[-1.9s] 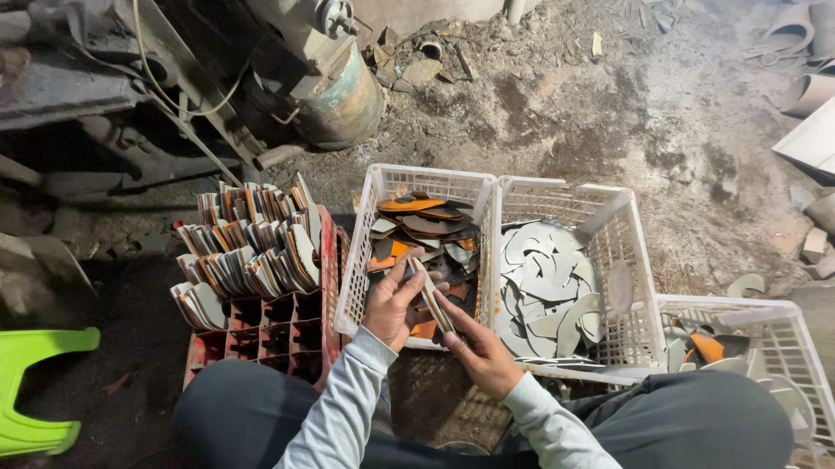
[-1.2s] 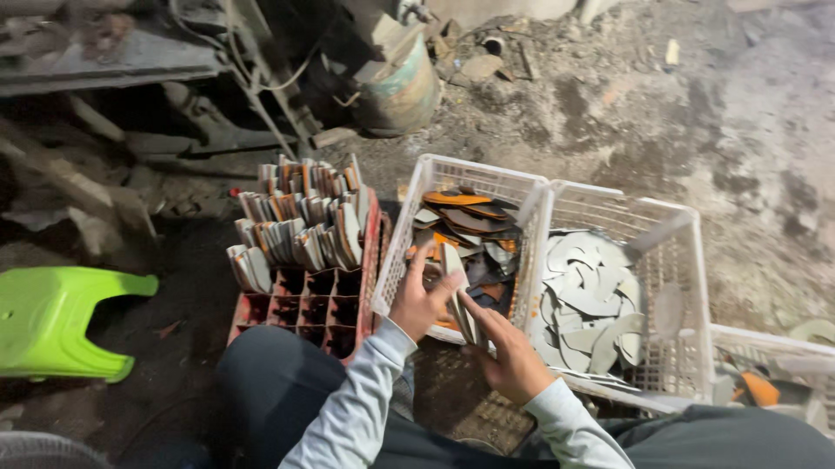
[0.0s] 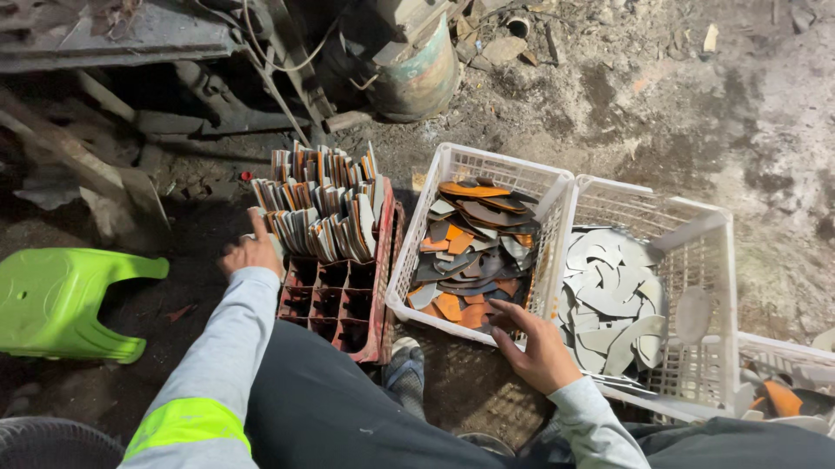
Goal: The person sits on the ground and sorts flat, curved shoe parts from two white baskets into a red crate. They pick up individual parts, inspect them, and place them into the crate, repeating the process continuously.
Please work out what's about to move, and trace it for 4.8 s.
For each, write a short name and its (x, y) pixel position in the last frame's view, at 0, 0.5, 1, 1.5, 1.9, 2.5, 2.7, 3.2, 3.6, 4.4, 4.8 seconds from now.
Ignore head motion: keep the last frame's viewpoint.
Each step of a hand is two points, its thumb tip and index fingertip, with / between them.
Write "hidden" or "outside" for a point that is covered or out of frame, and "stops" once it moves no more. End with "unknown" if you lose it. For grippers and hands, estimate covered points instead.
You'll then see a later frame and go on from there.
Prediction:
stack of curved shoe parts: (265, 240) (279, 251) stops
grey curved shoe part: hidden hidden hidden (600, 261) (501, 316) (485, 317) (489, 316) (501, 304) (528, 285) (578, 285) (539, 300)
grey curved shoe part: hidden hidden hidden hidden hidden hidden (640, 276) (507, 305) (532, 286) (583, 282) (542, 298)
left hand: (269, 253)/(248, 214) (301, 243)/(266, 208) (457, 315)/(454, 294) (530, 328)/(520, 271) (508, 331)/(499, 266) (478, 310)/(483, 266) (485, 309)/(481, 268) (504, 311)/(496, 283) (511, 257)/(506, 255) (457, 266)/(455, 256) (483, 280)/(487, 300)
right hand: (494, 332)/(493, 298) (616, 286)/(619, 272) (609, 317)/(610, 307) (602, 277)/(613, 271) (589, 281)/(586, 276) (629, 335)/(636, 317) (645, 299)/(651, 286) (513, 339)/(511, 304) (535, 324)/(538, 287) (596, 306)/(586, 288) (545, 320)/(545, 311)

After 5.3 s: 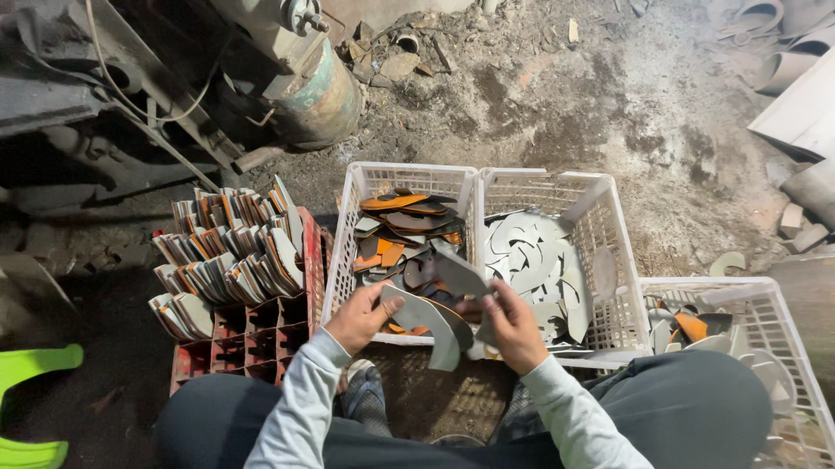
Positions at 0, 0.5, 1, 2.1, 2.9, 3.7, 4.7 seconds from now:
grey curved shoe part: (465, 279) (433, 296) (425, 311) (255, 294) (199, 292) hidden (223, 312)
grey curved shoe part: (467, 276) (436, 294) (427, 310) (261, 292) hidden hidden hidden
grey and orange curved shoe part: (428, 319) (428, 300) (422, 313) (253, 294) hidden hidden hidden
left hand: (406, 300)/(411, 300) (415, 288)/(408, 271) (406, 284)/(412, 268) (257, 287)/(240, 264) (210, 301)/(179, 277) (289, 298)/(274, 291) (469, 326)/(448, 270)
right hand: (480, 302)/(472, 291) (453, 323)/(437, 298) (438, 347)/(430, 304) (422, 352)/(418, 298) (434, 350)/(427, 321) (554, 298)/(552, 285) (569, 305)/(595, 290)

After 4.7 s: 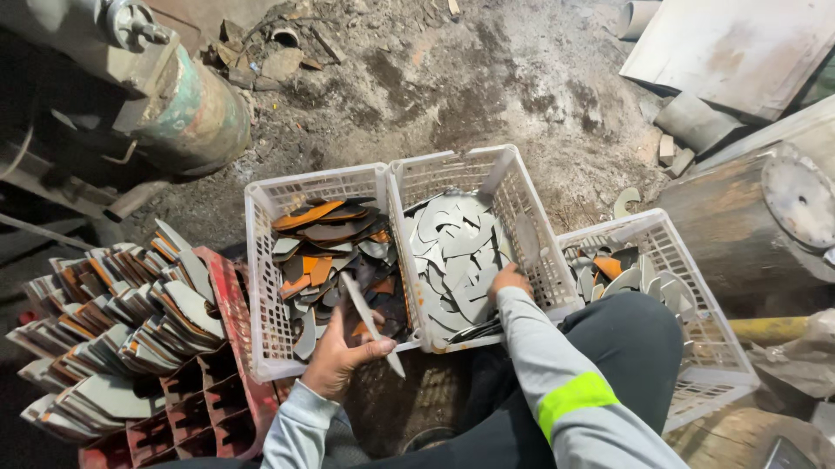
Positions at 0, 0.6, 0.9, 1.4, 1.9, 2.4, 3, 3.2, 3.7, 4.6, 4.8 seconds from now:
grey curved shoe part: (369, 322) (354, 331) (387, 331) (318, 329) (310, 344) (270, 333) (238, 362) (246, 364) (298, 342) stops
grey curved shoe part: hidden (476, 238) (414, 319) (331, 323) (325, 335) (288, 324) (259, 355) (268, 355) (312, 332) stops
orange curved shoe part: hidden hidden hidden hidden hidden hidden hidden hidden (332, 299) (320, 330) (319, 332)
left hand: (386, 349)/(358, 291) (373, 352)/(354, 295) (405, 365)/(374, 297) (335, 334)/(319, 294) (286, 319)/(293, 291) (250, 315)/(255, 284) (241, 333)/(237, 314) (243, 332)/(235, 321) (264, 314)/(264, 308) (290, 315)/(295, 298) (278, 314)/(294, 302)
right hand: (496, 284)/(516, 263) (498, 233)/(503, 221) (417, 297)/(416, 278) (359, 360)/(340, 331) (344, 381)/(320, 339) (340, 306)/(316, 281) (348, 307)/(349, 280) (355, 307)/(362, 276) (354, 304)/(352, 308) (333, 355)/(318, 320) (334, 364)/(319, 327)

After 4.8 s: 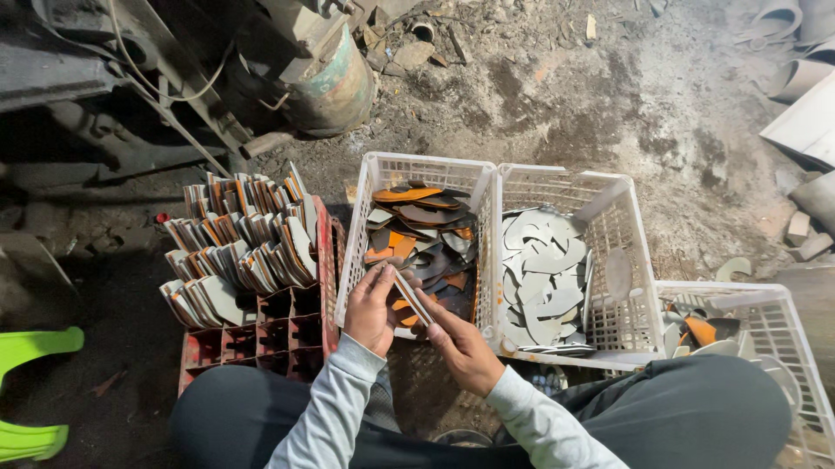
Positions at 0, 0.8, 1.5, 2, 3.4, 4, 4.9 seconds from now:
grey curved shoe part: (411, 298) (408, 304) (224, 272) (222, 286) (236, 301) stops
grey curved shoe part: (414, 297) (410, 303) (226, 272) hidden hidden hidden hidden
orange curved shoe part: (417, 296) (414, 301) (229, 272) hidden hidden hidden hidden
grey curved shoe part: hidden hidden hidden hidden (538, 280) (476, 292) (483, 277)
grey curved shoe part: hidden hidden hidden hidden hidden (556, 250) (493, 275)
left hand: (386, 268)/(399, 263) (387, 275)/(393, 265) (225, 276)/(207, 247) (228, 294)/(207, 261) (391, 302)/(382, 293) (471, 309)/(481, 312) (473, 315)/(478, 290)
right hand: (428, 329)/(419, 291) (422, 355)/(409, 302) (424, 327)/(423, 292) (440, 317)/(437, 290) (529, 282)/(541, 283) (549, 277)/(549, 261) (480, 305)/(467, 300)

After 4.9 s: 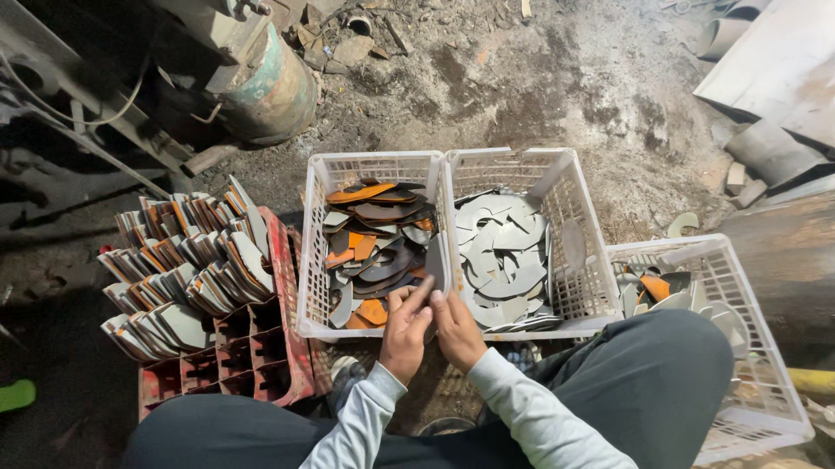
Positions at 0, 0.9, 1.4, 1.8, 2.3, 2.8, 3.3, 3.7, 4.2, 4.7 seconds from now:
grey curved shoe part: (434, 267) (353, 289) (303, 303) (300, 282) (300, 279) (336, 287) (361, 293) (352, 295) (345, 308) (348, 315)
grey curved shoe part: (444, 263) (363, 287) (320, 306) (325, 293) (322, 289) (351, 287) (371, 287) (365, 291) (360, 301) (361, 306)
brown and orange curved shoe part: hidden hidden hidden hidden hidden (367, 251) (370, 271) (368, 289) (364, 299) (365, 305)
left hand: (427, 307)/(430, 281) (336, 267)/(340, 246) (300, 275)/(301, 257) (314, 266)/(311, 256) (307, 264)/(305, 259) (319, 261)/(320, 259) (350, 274)/(350, 257) (336, 267)/(341, 251) (329, 265)/(338, 253) (334, 269)/(341, 255)
right hand: (435, 295)/(423, 291) (392, 312)/(376, 280) (383, 259)/(391, 252) (390, 273)/(389, 281) (400, 272)/(424, 274) (392, 272)/(390, 272) (395, 298)/(383, 276) (381, 315)/(376, 279) (377, 338)/(363, 299) (378, 361)/(360, 299)

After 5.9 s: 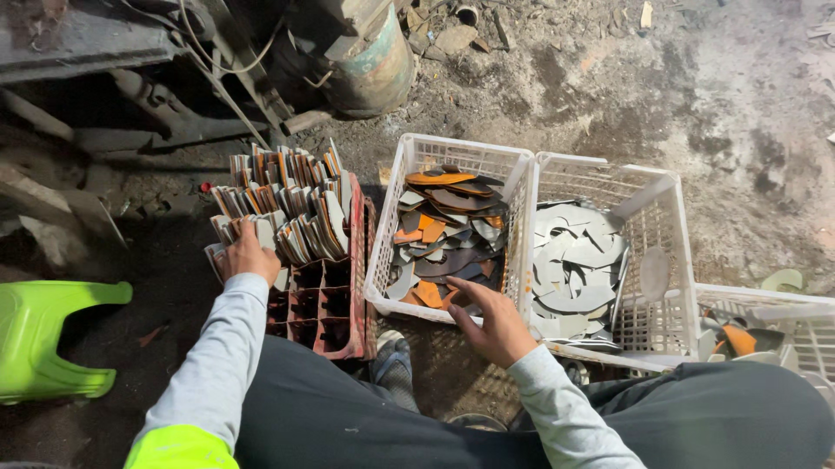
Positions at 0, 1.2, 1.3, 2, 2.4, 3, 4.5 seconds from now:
grey curved shoe part: (264, 238) (287, 265) stops
grey curved shoe part: hidden hidden (562, 288) (500, 271) (498, 258) (501, 292) (478, 282)
grey curved shoe part: hidden hidden hidden hidden hidden (521, 260) (489, 282)
left hand: (264, 250)/(248, 224) (437, 305)/(420, 304) (452, 305)/(441, 301) (471, 270)/(483, 290) (481, 285)/(485, 282) (507, 324)/(499, 287) (456, 269)/(469, 262)
right hand: (452, 309)/(450, 278) (569, 314)/(573, 303) (577, 292)/(582, 289) (551, 288)/(556, 284) (533, 313)/(543, 312) (536, 275)/(534, 287) (491, 296)/(505, 281)

